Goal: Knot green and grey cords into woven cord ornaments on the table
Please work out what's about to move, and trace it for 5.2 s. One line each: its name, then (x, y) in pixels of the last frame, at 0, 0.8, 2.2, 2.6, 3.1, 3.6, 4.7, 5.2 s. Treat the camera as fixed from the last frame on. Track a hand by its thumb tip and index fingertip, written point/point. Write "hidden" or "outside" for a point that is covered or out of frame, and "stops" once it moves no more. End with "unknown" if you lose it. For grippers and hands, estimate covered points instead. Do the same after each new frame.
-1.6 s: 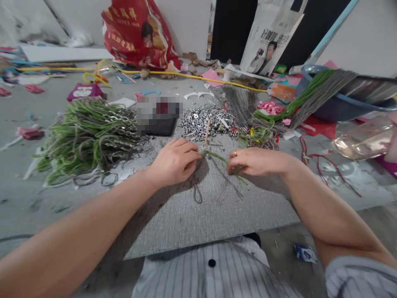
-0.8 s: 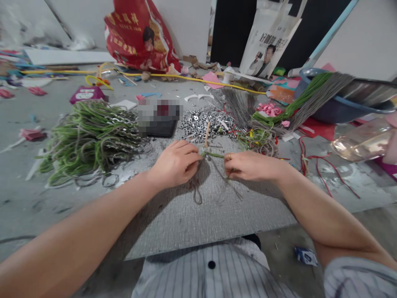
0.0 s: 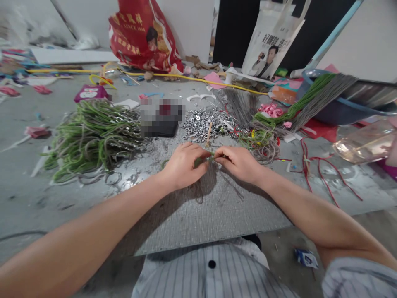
left hand: (206, 162)/(209, 161) (208, 157)/(206, 162) (202, 160)/(203, 160) (203, 159)/(204, 160) (202, 160)/(202, 161) (203, 160)/(204, 160) (204, 158)/(201, 163) (198, 159)/(198, 163)
right hand: (216, 159)/(214, 161) (213, 160)/(208, 160) (213, 155)/(213, 157) (211, 156)/(210, 159) (213, 157)/(213, 159) (212, 157)/(212, 159) stops

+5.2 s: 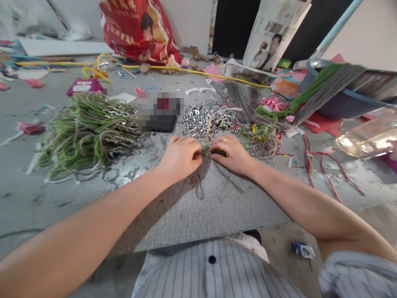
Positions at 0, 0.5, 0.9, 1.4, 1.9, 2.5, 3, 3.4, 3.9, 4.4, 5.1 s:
green and grey cord knot: (206, 151) (206, 152) (206, 152) (203, 155) (198, 158) (199, 156) (202, 152) (206, 150) (208, 153) (207, 152) (210, 151)
left hand: (197, 155)/(197, 159) (205, 156)/(205, 149) (201, 153)/(199, 157) (188, 163)/(179, 172) (182, 163)/(180, 164) (191, 144)/(188, 152) (200, 140)/(199, 147) (205, 144)/(202, 150) (206, 136)/(210, 151) (200, 152)/(203, 139) (206, 149)/(206, 152)
right hand: (211, 155)/(209, 154) (212, 155)/(209, 155) (211, 156)/(209, 155) (210, 159)/(204, 154) (203, 175)/(199, 165) (203, 177)/(199, 166) (211, 159)/(199, 158) (206, 158)/(201, 159) (212, 146)/(211, 149) (212, 148)/(211, 147) (212, 146)/(211, 145)

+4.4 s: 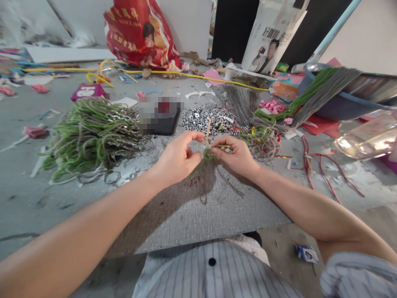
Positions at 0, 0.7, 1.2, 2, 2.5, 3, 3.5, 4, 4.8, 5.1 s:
left hand: (200, 155)/(203, 142) (206, 151)/(206, 155) (202, 150)/(203, 153) (197, 150)/(202, 135) (209, 153)/(215, 147) (204, 153)/(206, 159) (202, 156)/(202, 161) (203, 158)/(203, 161) (205, 157)/(203, 160) (205, 158)/(204, 158)
right hand: (211, 150)/(211, 150) (211, 149)/(210, 148) (216, 143)/(221, 153) (212, 151)/(211, 155) (211, 148)/(213, 156) (211, 153)/(210, 157) (211, 160)/(208, 155) (210, 159)/(208, 156) (211, 157)/(210, 159) (212, 156)/(212, 160)

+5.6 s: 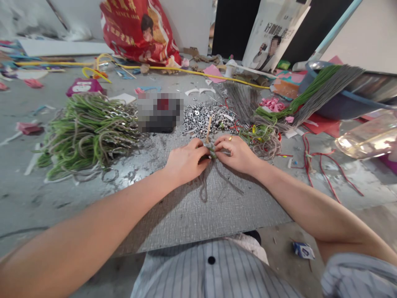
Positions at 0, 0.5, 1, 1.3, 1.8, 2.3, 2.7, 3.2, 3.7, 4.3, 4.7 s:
left hand: (208, 159)/(207, 156) (208, 159)/(207, 156) (208, 159)/(207, 156) (207, 159)/(206, 157) (204, 162)/(206, 156) (207, 163)/(206, 159) (206, 163)/(204, 159) (204, 161)/(205, 159) (198, 156)/(200, 153) (189, 159)/(194, 157) (207, 162)/(208, 157)
right hand: (216, 153)/(215, 156) (213, 155)/(212, 158) (235, 140)/(233, 143) (240, 137)/(239, 140) (218, 156)/(210, 156) (214, 160)/(210, 159) (214, 161)/(211, 159) (211, 163)/(211, 161) (214, 162)/(210, 160) (229, 170)/(220, 175) (226, 187)/(223, 189)

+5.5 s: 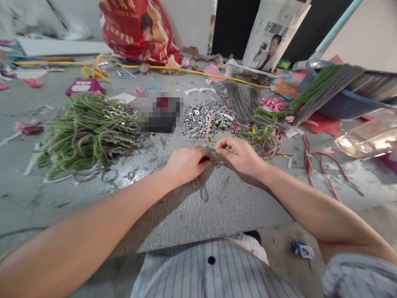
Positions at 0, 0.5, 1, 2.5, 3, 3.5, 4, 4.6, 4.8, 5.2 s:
left hand: (208, 162)/(208, 160) (210, 162)/(207, 161) (208, 162)/(208, 161) (208, 160)/(208, 158) (203, 157)/(207, 154) (199, 155)/(204, 157) (201, 145)/(206, 138) (210, 152)/(215, 140) (208, 153)/(214, 138) (209, 152)/(213, 149)
right hand: (217, 151)/(219, 154) (219, 147)/(217, 145) (211, 152)/(209, 155) (217, 179)/(209, 144) (222, 184)/(209, 143) (201, 192)/(200, 193) (213, 151)/(212, 154) (215, 147)/(210, 140) (211, 151)/(205, 144) (212, 148)/(212, 154)

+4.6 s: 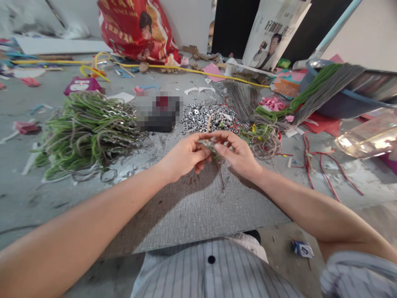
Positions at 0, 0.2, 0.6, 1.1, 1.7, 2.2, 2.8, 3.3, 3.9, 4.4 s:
left hand: (210, 152)/(214, 139) (208, 152)/(213, 137) (209, 152)/(212, 149) (206, 152)/(208, 155) (204, 158)/(206, 161) (205, 157)/(205, 161) (203, 158)/(203, 155) (209, 163)/(204, 147) (203, 165)/(182, 139) (202, 154)/(201, 148)
right hand: (214, 146)/(209, 139) (211, 150)/(205, 143) (212, 147)/(212, 154) (210, 150)/(215, 154) (212, 160)/(212, 158) (213, 156)/(212, 156) (209, 181)/(213, 182) (213, 158)/(211, 149) (215, 162)/(228, 140) (215, 158)/(208, 155)

